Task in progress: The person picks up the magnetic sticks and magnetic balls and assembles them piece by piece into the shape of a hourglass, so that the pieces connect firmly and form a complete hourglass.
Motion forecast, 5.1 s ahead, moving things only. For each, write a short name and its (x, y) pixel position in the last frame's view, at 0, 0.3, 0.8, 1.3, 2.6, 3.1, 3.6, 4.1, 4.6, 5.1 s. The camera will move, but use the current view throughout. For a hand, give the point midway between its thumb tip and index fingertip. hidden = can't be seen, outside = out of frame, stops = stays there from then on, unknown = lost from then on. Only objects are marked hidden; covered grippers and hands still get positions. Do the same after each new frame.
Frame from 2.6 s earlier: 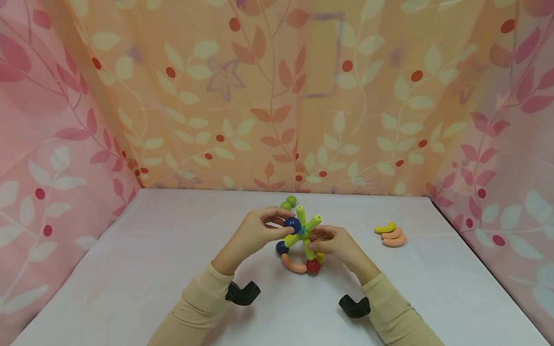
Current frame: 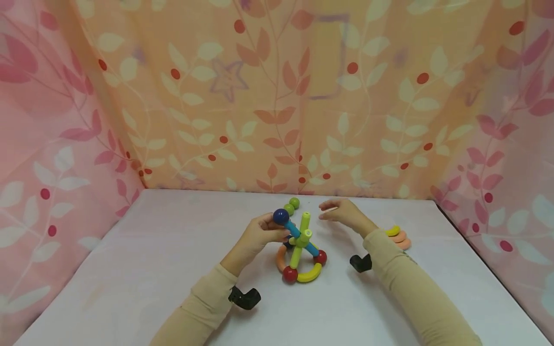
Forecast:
green magnetic ball: (288, 209) (288, 209) (288, 209) (293, 215) (313, 204) stops
yellow curved magnetic stick: (393, 232) (393, 232) (393, 232) (393, 232) (393, 232) (393, 232) (393, 232) (393, 232) (383, 230) (361, 213)
right hand: (317, 216) (293, 206) (287, 212) (294, 217) (315, 200) (324, 197) (388, 208) (398, 224) (387, 223) unknown

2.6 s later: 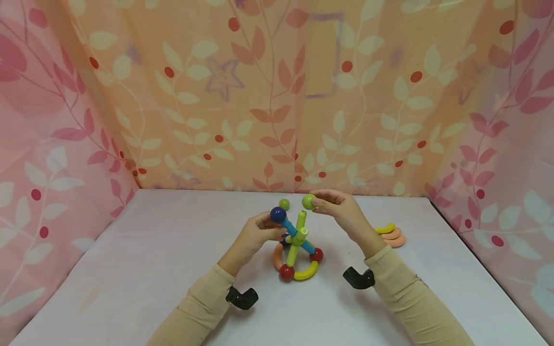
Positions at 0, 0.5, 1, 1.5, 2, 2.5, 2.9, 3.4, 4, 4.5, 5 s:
yellow curved magnetic stick: (386, 229) (386, 229) (386, 229) (386, 229) (378, 227) (357, 211) (337, 196) (312, 186) (304, 188) (299, 186) (293, 190)
left hand: (285, 226) (286, 226) (286, 226) (286, 227) (286, 227) (286, 226) (285, 226) (286, 226) (285, 223) (280, 214) (280, 215)
right hand: (310, 198) (320, 195) (383, 205) (393, 222) (382, 220) unknown

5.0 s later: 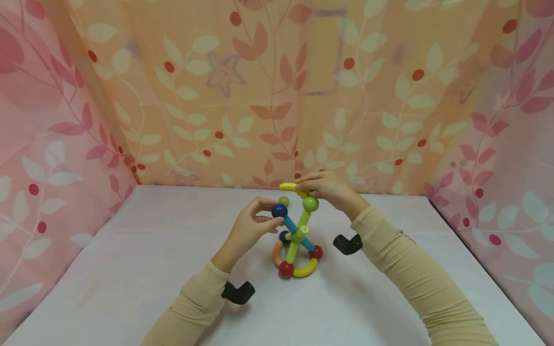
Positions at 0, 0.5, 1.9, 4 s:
yellow curved magnetic stick: (294, 187) (293, 193) (294, 200) (292, 198)
right hand: (294, 185) (291, 191) (292, 197) unknown

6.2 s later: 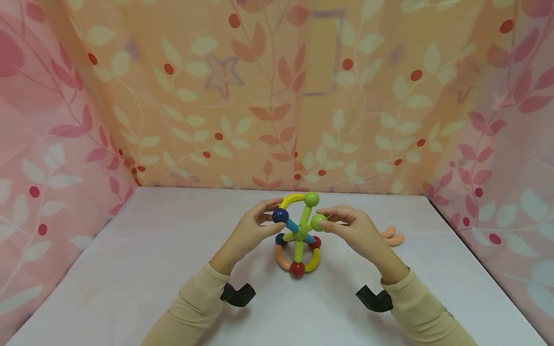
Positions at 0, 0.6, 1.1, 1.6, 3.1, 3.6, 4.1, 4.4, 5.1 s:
peach curved magnetic stick: (395, 241) (395, 241) (395, 241) (393, 241) (353, 213) (336, 209) (331, 211) (327, 214) (324, 214)
right hand: (317, 219) (313, 219) (368, 210) (400, 233) (353, 207) (337, 202) (331, 203) (325, 205) (322, 207)

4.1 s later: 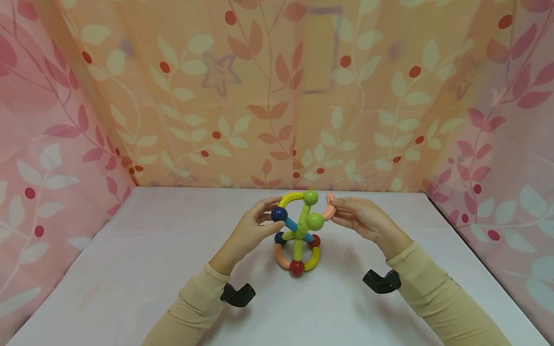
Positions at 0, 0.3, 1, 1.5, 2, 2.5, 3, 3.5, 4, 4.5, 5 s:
dark blue magnetic ball: (279, 214) (279, 214) (279, 215) (279, 215) (279, 214) (278, 215) (281, 216) (303, 226) stops
green magnetic ball: (311, 198) (311, 198) (311, 198) (311, 198) (311, 198) (311, 198) (308, 195) (297, 195) stops
green magnetic ball: (315, 221) (315, 221) (315, 221) (315, 221) (315, 221) (315, 221) (314, 228) (331, 215) stops
yellow curved magnetic stick: (290, 197) (290, 197) (290, 197) (290, 197) (290, 197) (290, 197) (289, 197) (289, 208) stops
peach curved magnetic stick: (330, 210) (326, 212) (323, 212) (323, 213) (322, 213) (322, 212) (323, 210) (317, 198) stops
peach curved magnetic stick: (384, 231) (384, 231) (384, 231) (384, 231) (384, 231) (384, 231) (384, 231) (384, 231) (384, 231) (378, 230) (344, 239)
right hand: (330, 202) (324, 204) (321, 205) (321, 206) (322, 207) (316, 240) (314, 237) (308, 212) (383, 220) (376, 229) (343, 238)

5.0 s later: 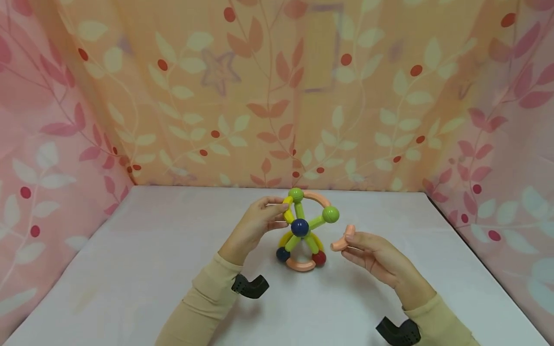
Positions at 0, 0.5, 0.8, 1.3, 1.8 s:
peach curved magnetic stick: (345, 240) (328, 238) (325, 235) (320, 233) hidden
right hand: (343, 239) (326, 235) (324, 234) (318, 231) unknown

